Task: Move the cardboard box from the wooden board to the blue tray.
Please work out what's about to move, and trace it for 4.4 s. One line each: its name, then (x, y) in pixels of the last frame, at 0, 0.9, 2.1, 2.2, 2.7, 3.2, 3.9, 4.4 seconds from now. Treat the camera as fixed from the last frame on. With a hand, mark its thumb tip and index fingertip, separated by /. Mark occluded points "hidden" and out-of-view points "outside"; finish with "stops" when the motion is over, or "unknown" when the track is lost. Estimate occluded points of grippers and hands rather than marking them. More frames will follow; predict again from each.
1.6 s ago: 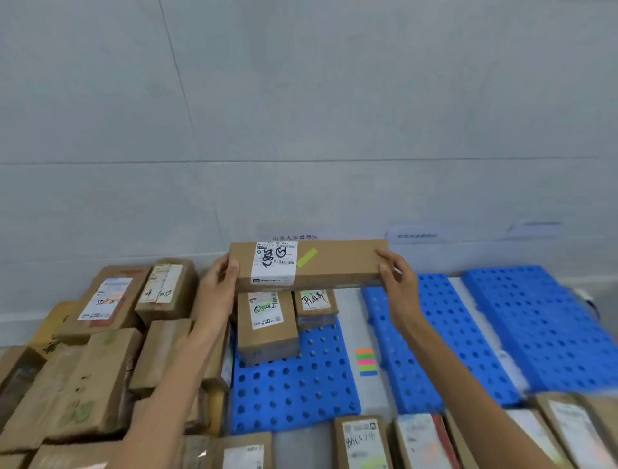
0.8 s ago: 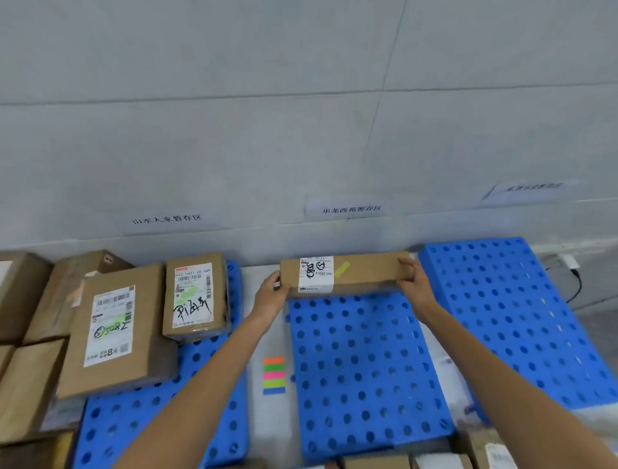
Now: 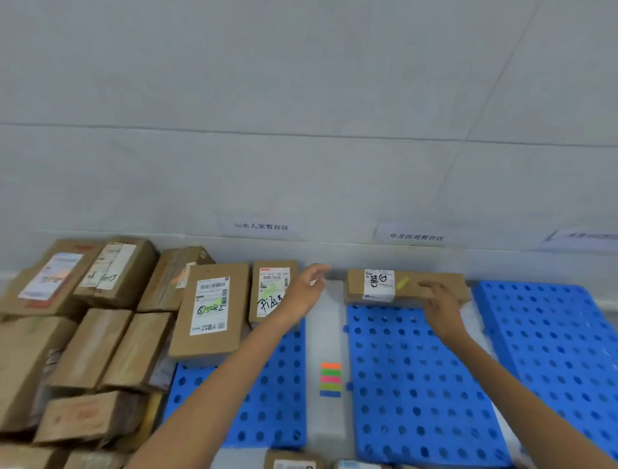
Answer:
taped cardboard box with red print: (174, 278) (174, 278) (130, 240) (143, 233) (372, 308) (482, 337) (548, 331) (523, 307)
left hand: (321, 279)/(331, 269) (77, 340)/(93, 331) (82, 254)/(87, 246) (89, 255)/(93, 237) (338, 347)/(330, 302) (496, 381)/(474, 344) (559, 341)/(559, 324) (542, 321)/(533, 304)
right hand: (431, 300)/(421, 286) (179, 346)/(163, 345) (137, 260)/(143, 229) (155, 263)/(146, 232) (419, 383)/(406, 342) (555, 371)/(542, 358) (614, 356)/(595, 335) (579, 332)/(560, 308)

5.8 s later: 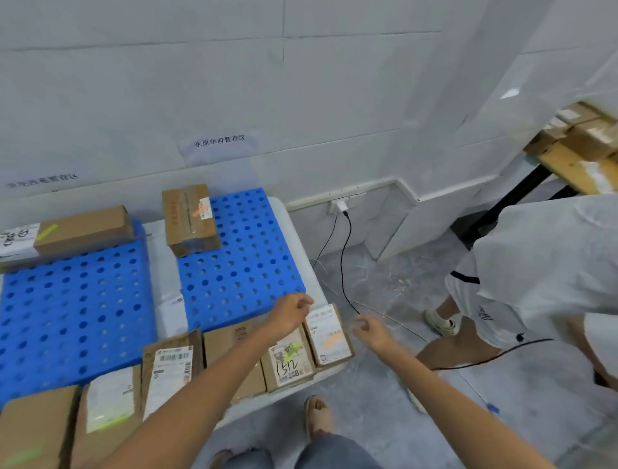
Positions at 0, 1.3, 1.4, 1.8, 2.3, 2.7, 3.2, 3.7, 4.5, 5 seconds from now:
small box with white label and orange sticker: (327, 335) (290, 226) (273, 217) (250, 231) (227, 200) stops
small box marked 1512: (289, 359) (289, 359) (289, 359) (289, 359) (289, 359) (289, 359) (289, 359) (295, 349) (237, 288) (77, 286)
left hand: (306, 304)/(311, 302) (281, 235)/(279, 200) (265, 227)/(261, 195) (237, 236)/(240, 215) (208, 221)/(184, 205) (206, 224)/(187, 203) (267, 322)/(268, 311) (294, 371)/(294, 350) (216, 315)/(215, 294) (32, 315)/(36, 295)
right hand: (352, 331)/(356, 325) (301, 233)/(302, 203) (288, 227)/(285, 197) (257, 237)/(254, 215) (221, 195)/(229, 198) (239, 200)/(237, 185) (296, 296)/(289, 286) (320, 353)/(305, 334) (268, 296)/(253, 269) (101, 295)/(81, 272)

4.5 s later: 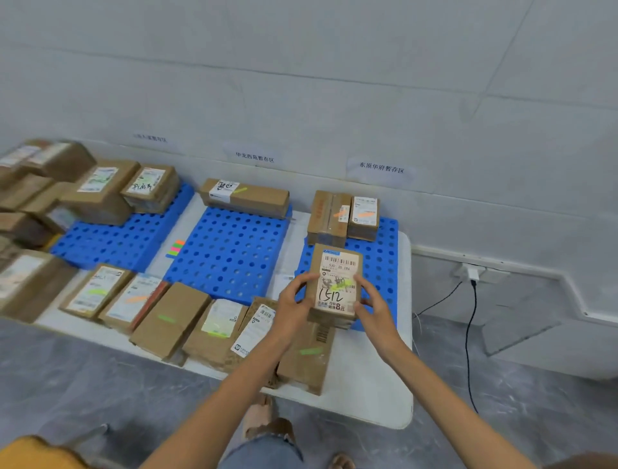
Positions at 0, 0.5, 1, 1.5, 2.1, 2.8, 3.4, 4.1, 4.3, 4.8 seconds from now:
small box marked 1512: (335, 285) (247, 232) (206, 223) (207, 213) (203, 210) stops
small box with printed barcode and green sticker: (308, 354) (308, 354) (308, 354) (308, 354) (308, 354) (311, 349) (312, 303) (147, 216) (137, 226) (140, 215)
left hand: (311, 295)/(319, 278) (213, 231)/(220, 220) (181, 221)/(185, 209) (184, 215)/(189, 201) (183, 211)/(193, 208) (286, 362)/(296, 352) (281, 309)/(295, 293) (100, 207)/(108, 198) (97, 221)/(106, 213) (90, 191)/(89, 176)
right hand: (357, 305)/(356, 276) (249, 239)/(247, 219) (202, 231)/(207, 212) (213, 223)/(212, 204) (229, 223)/(219, 219) (318, 365)/(321, 346) (321, 319)/(322, 299) (129, 217)/(133, 204) (115, 224)/(123, 211) (116, 222)/(123, 204)

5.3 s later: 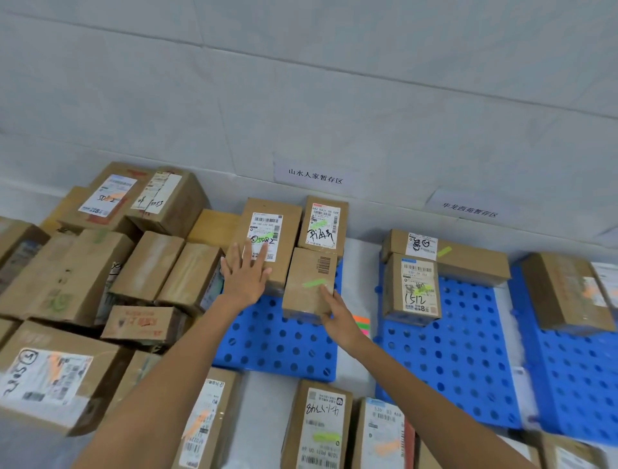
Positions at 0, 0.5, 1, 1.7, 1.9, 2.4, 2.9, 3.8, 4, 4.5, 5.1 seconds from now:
worn dark box with white label and orange sticker: (572, 454) (572, 454) (572, 454) outside outside outside outside outside stops
small box with pale label and yellow sticker: (517, 451) (517, 451) (517, 451) (517, 451) (517, 451) (517, 451) (517, 451) (517, 451) outside outside (499, 338)
left hand: (267, 265)/(262, 241) (278, 278)/(270, 260) (494, 421)/(494, 405) outside outside outside outside (547, 413)/(554, 405) (512, 467)/(509, 458) outside (490, 350)/(493, 332)
right hand: (326, 315)/(323, 285) (384, 315)/(370, 298) (578, 421)/(564, 415) outside outside outside outside outside outside/(587, 463) outside (536, 362)/(520, 337)

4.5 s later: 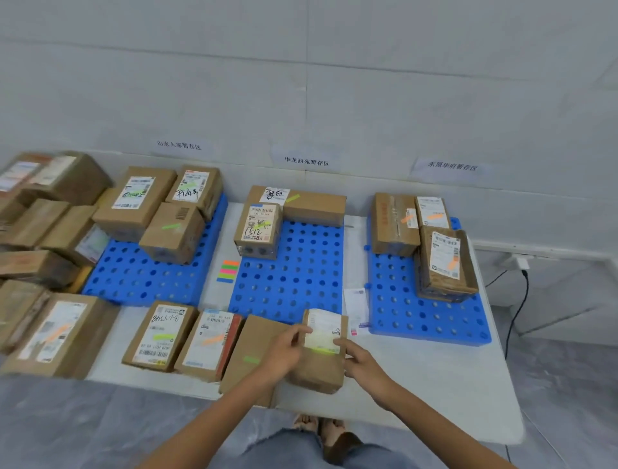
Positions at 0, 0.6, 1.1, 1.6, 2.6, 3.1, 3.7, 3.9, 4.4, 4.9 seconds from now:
small box with pale label and yellow sticker: (321, 349) (308, 250) (296, 231) stops
plain cardboard box with green sticker: (254, 356) (254, 356) (254, 356) (254, 356) (267, 344) (209, 275) (89, 264) (98, 258) (114, 254) (109, 251)
left hand: (296, 347)/(312, 333) (288, 254)/(295, 242) (256, 233)/(256, 220) (252, 231)/(254, 217) (250, 346)/(254, 327) (193, 283)/(187, 256) (63, 256)/(70, 243) (73, 244)/(82, 234) (81, 258)/(92, 238) (76, 255)/(85, 235)
right hand: (339, 360)/(329, 344) (322, 259)/(318, 245) (311, 256)/(308, 234) (298, 237)/(298, 222) (280, 362)/(279, 338) (217, 294)/(214, 269) (72, 266)/(85, 250) (83, 255)/(96, 243) (104, 275)/(107, 247) (105, 267)/(107, 245)

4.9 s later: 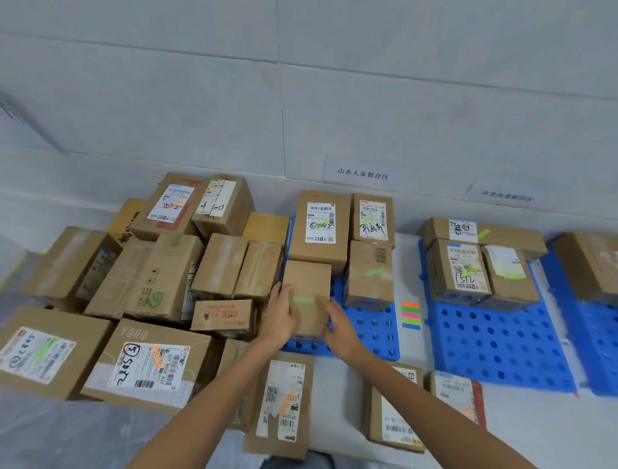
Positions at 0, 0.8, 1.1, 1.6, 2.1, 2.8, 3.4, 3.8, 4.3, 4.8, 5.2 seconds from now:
box with handwritten label and yellow sticker: (396, 408) (397, 405) (398, 403) (459, 337) (617, 309) (559, 285) (546, 276) (550, 281) stops
box with red stripe and orange sticker: (457, 401) (457, 401) (457, 401) (457, 401) (457, 401) (457, 401) (457, 401) (457, 401) (452, 415) (503, 401) (609, 367)
left hand: (292, 309)/(294, 285) (379, 411)/(393, 399) (375, 411)/(395, 399) (434, 345)/(450, 323) outside (557, 288)/(550, 268) (541, 278)/(521, 256) (511, 307)/(504, 288) (439, 428)/(424, 400) (493, 409)/(496, 393) outside/(614, 351)
right hand: (329, 326)/(322, 297) (430, 408)/(419, 403) (423, 411)/(412, 389) (491, 364)/(487, 339) outside (590, 299)/(583, 279) (578, 290)/(572, 266) (583, 323)/(573, 308) (500, 436)/(482, 416) (567, 433)/(546, 412) outside

